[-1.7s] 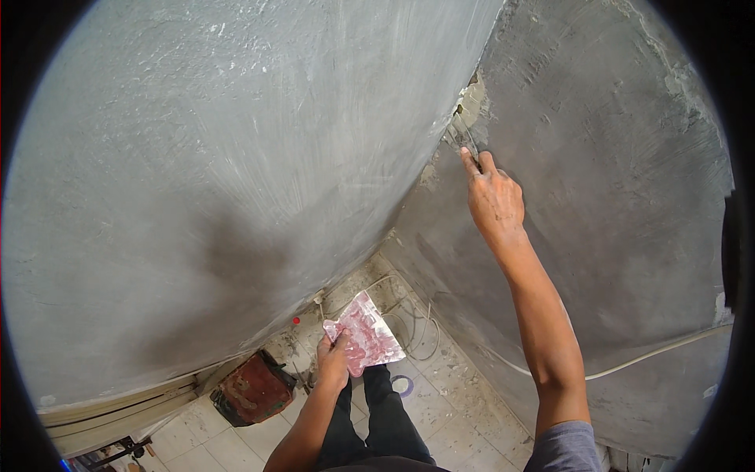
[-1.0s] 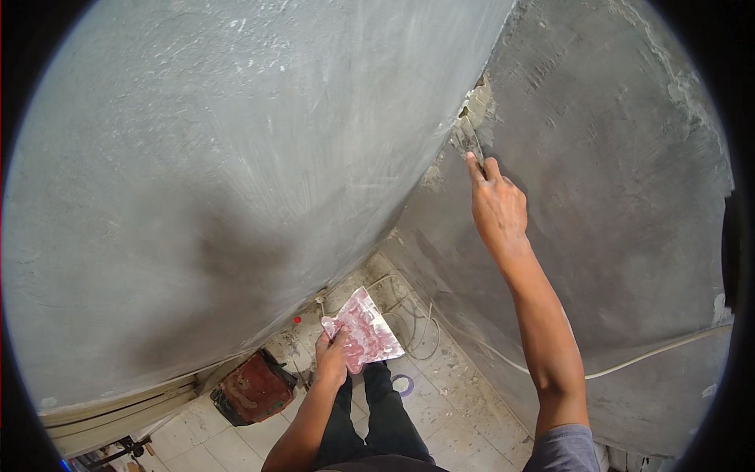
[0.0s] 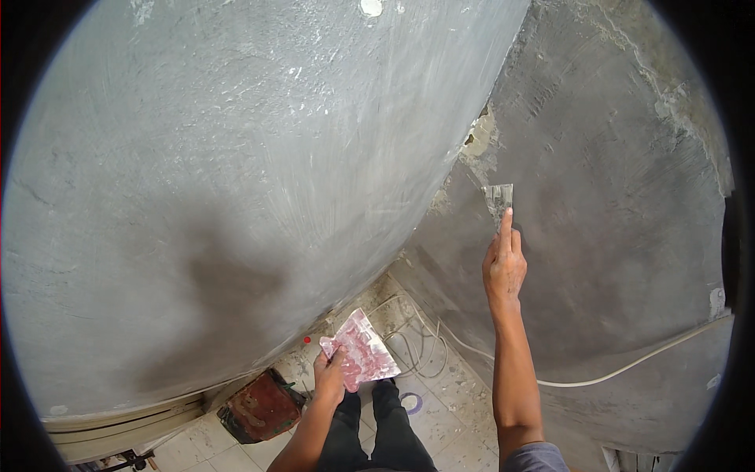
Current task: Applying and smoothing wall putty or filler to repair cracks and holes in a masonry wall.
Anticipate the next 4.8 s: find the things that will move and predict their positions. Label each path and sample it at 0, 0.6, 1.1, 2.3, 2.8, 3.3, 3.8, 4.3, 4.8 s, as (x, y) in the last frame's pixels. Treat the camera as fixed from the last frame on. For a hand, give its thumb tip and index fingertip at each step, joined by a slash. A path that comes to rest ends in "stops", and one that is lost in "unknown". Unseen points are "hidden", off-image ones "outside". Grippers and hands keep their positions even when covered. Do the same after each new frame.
metal putty knife with dark handle: (501, 210) (499, 166) (507, 167) (470, 176) (470, 192) (465, 199) (463, 196) (459, 193) (468, 212)
right hand: (498, 242)/(509, 210) (507, 208)/(509, 169) (521, 209)/(517, 170) (487, 217)/(481, 183) (485, 228)/(477, 194) (476, 230)/(473, 199) (476, 234)/(473, 199) (469, 225)/(467, 195) (474, 234)/(477, 215)

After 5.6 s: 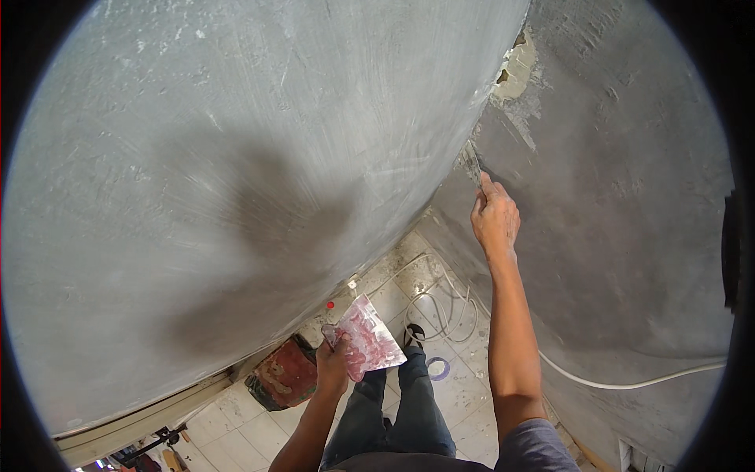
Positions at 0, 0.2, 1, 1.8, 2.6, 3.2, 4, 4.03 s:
metal putty knife with dark handle: (475, 168) (475, 168) (474, 168) (450, 171) (488, 455) (489, 460) outside outside
wide red plastic putty scraper: (365, 339) (364, 340) (364, 339) (367, 333) (379, 455) (374, 468) outside outside
left hand: (346, 338)/(347, 330) (344, 337)/(344, 329) (345, 337)/(348, 331) (346, 330)/(347, 320) (332, 449)/(341, 434) outside/(361, 456) outside/(290, 470) outside
right hand: (483, 195)/(485, 177) (482, 197)/(482, 178) (478, 196)/(479, 178) (473, 197)/(470, 175) outside/(477, 456) outside outside outside

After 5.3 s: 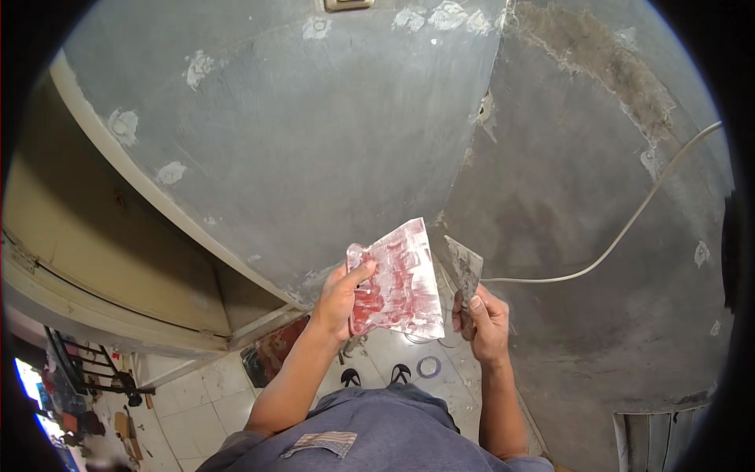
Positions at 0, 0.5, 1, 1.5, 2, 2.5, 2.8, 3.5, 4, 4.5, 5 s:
metal putty knife with dark handle: (467, 278) (431, 314) (444, 327) (410, 316) (398, 290) (402, 280) (395, 274) (358, 256) (416, 274) (370, 7) outside
wide red plastic putty scraper: (395, 283) (380, 304) (356, 269) (370, 284) (366, 306) (314, 290) (297, 293) (261, 276) (287, 278) (253, 297) (244, 301)
left hand: (371, 266)/(379, 261) (363, 281)/(371, 276) (339, 262)/(342, 256) (354, 284)/(360, 283) (355, 307)/(357, 300) (296, 285)/(300, 287) (275, 290)/(280, 289) (246, 287)/(253, 288) (265, 281)/(268, 278) (232, 296)/(234, 291) (225, 309)/(227, 304)
right hand: (476, 298)/(456, 303) (445, 327)/(436, 303) (458, 332)/(443, 345) (424, 323)/(410, 331) (413, 293)/(404, 308) (416, 287)/(405, 300) (410, 288)/(397, 302) (382, 287)/(372, 305) (429, 285)/(413, 302) (396, 17)/(373, 14) outside

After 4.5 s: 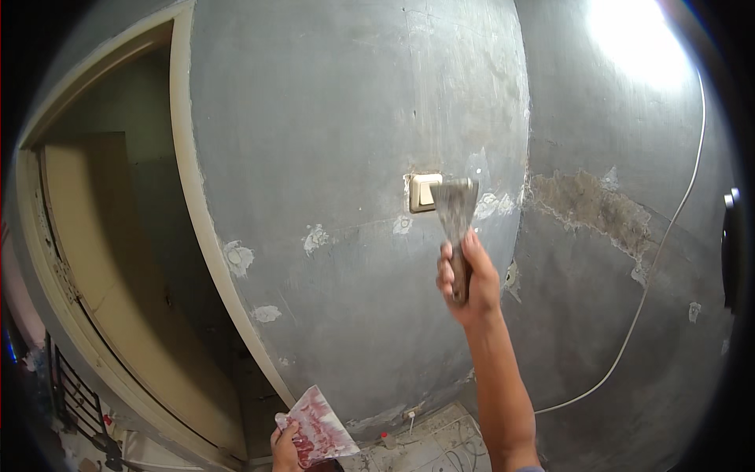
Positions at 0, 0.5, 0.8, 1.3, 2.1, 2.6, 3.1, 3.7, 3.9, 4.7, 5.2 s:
metal putty knife with dark handle: (455, 227) (453, 137) (441, 125) (430, 122) (437, 129) (439, 133) (439, 134) (429, 338) (403, 374) (409, 420) (392, 417)
wide red plastic putty scraper: (316, 430) (304, 431) (322, 427) (324, 429) (337, 423) (340, 422) (345, 422) (379, 393) (368, 401) (331, 382) (352, 391)
left hand: (295, 425)/(298, 421) (283, 434)/(285, 430) (303, 432)/(303, 428) (306, 434)/(305, 431) (317, 426)/(317, 422) (320, 425)/(321, 421) (327, 424)/(328, 420) (353, 383)/(359, 381) (343, 389)/(349, 389) (313, 379)/(317, 376) (343, 401)/(344, 397)
right hand: (472, 237)/(455, 231) (458, 156)/(456, 137) (458, 145)/(449, 125) (448, 140)/(436, 124) (460, 146)/(442, 134) (461, 148)/(446, 136) (467, 150)/(445, 137) (441, 347)/(424, 332) (421, 384)/(404, 367) (424, 419)/(408, 419) (403, 419)/(389, 419)

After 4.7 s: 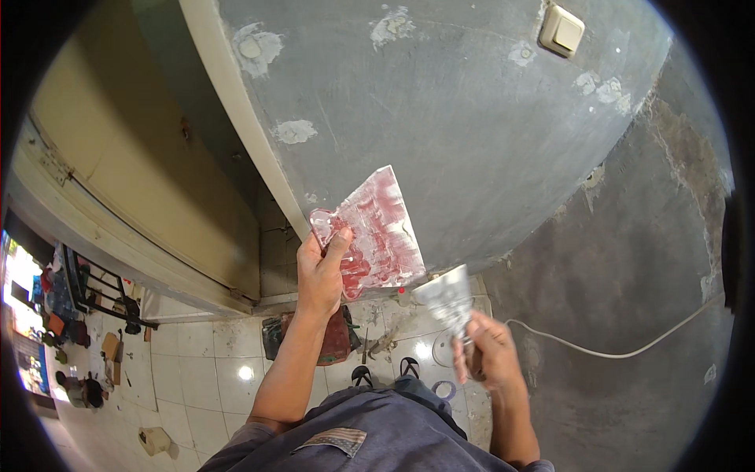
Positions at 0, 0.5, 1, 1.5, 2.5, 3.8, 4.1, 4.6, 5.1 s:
metal putty knife with dark handle: (455, 313) (436, 301) (423, 287) (564, 111) hidden hidden hidden hidden (454, 168)
wide red plastic putty scraper: (370, 237) (398, 257) (361, 284) (327, 276) (342, 217) (332, 222) (341, 220) (379, 231) (388, 210)
left hand: (347, 231)/(352, 226) (383, 271)/(384, 262) (361, 288)/(363, 273) (313, 276)/(315, 275) (333, 251)/(332, 246) (320, 247)/(324, 242) (326, 246)/(330, 243) (351, 232)/(353, 226) (350, 196)/(358, 192)
right hand: (475, 318)/(454, 310) (451, 310)/(431, 302) (445, 295)/(419, 286) (585, 134)/(554, 118) unknown

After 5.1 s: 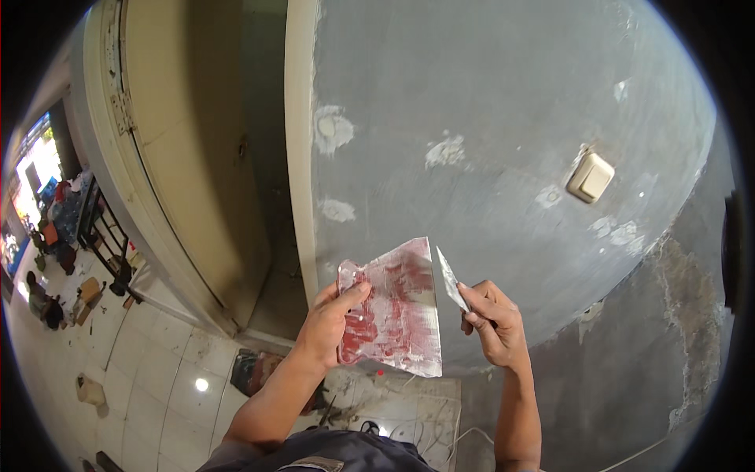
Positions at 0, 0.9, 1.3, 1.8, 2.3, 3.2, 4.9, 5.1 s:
metal putty knife with dark handle: (457, 290) (415, 360) (375, 367) (399, 329) (667, 77) hidden hidden hidden
wide red plastic putty scraper: (390, 308) (323, 301) (339, 308) (343, 339) (312, 312) (322, 293) (317, 308) (320, 304)
left hand: (365, 286)/(372, 285) (306, 292)/(312, 288) (322, 317)/(326, 311) (336, 342)/(338, 330) (292, 317)/(293, 313) (304, 309)/(304, 304) (297, 317)/(298, 313) (298, 308)/(300, 307)
right hand: (471, 311)/(460, 291) (426, 373)/(414, 355) (389, 374)/(374, 364) (418, 338)/(397, 328) (666, 98)/(665, 79) unknown

